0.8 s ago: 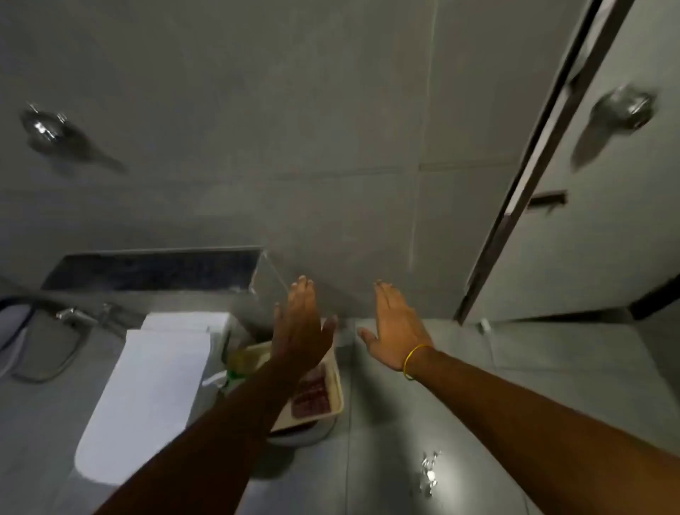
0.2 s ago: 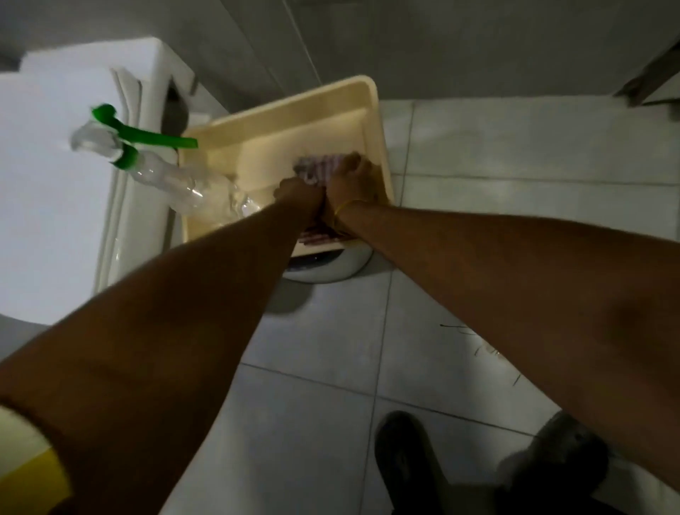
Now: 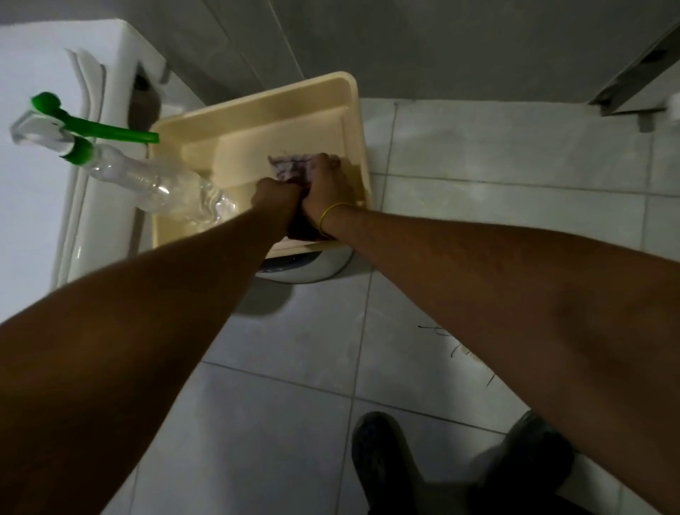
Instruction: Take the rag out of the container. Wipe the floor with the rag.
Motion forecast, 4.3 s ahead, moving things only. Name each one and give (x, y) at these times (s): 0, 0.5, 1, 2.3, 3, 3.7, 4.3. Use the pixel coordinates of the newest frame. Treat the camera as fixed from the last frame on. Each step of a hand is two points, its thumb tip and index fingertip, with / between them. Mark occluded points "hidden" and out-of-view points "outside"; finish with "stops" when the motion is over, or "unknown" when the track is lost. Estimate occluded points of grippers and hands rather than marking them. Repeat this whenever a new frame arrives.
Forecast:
red and white striped rag: (301, 193) (468, 211) (536, 351) (500, 314) (542, 340) (557, 359) (448, 374)
left hand: (299, 183)/(287, 190) (457, 224)/(443, 192) (517, 363)/(512, 342) (412, 355)/(393, 321) stops
right hand: (302, 190)/(314, 171) (500, 237)/(493, 186) (532, 368)/(556, 347) (467, 308)/(490, 287) (523, 332)/(559, 325) (533, 355)/(562, 337) (430, 392)/(434, 359)

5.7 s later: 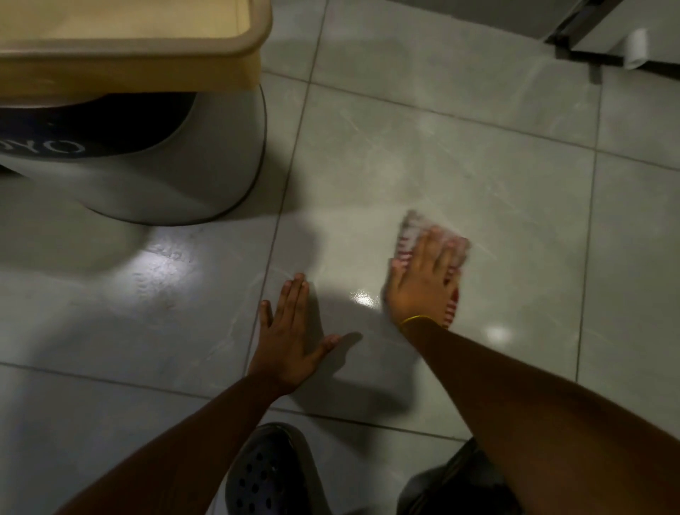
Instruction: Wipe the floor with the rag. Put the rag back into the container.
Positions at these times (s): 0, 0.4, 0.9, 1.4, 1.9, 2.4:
red and white striped rag: (429, 269) (457, 363) (395, 309) (410, 316) (496, 202) outside
left hand: (336, 334)/(303, 282) (335, 332)/(303, 282) (351, 323)/(315, 291) (401, 314)/(367, 296) (453, 176)/(471, 161) outside
right hand: (390, 270)/(419, 243) (441, 370)/(458, 335) (373, 323)/(384, 284) (419, 320)/(431, 311) (532, 197)/(549, 153) outside

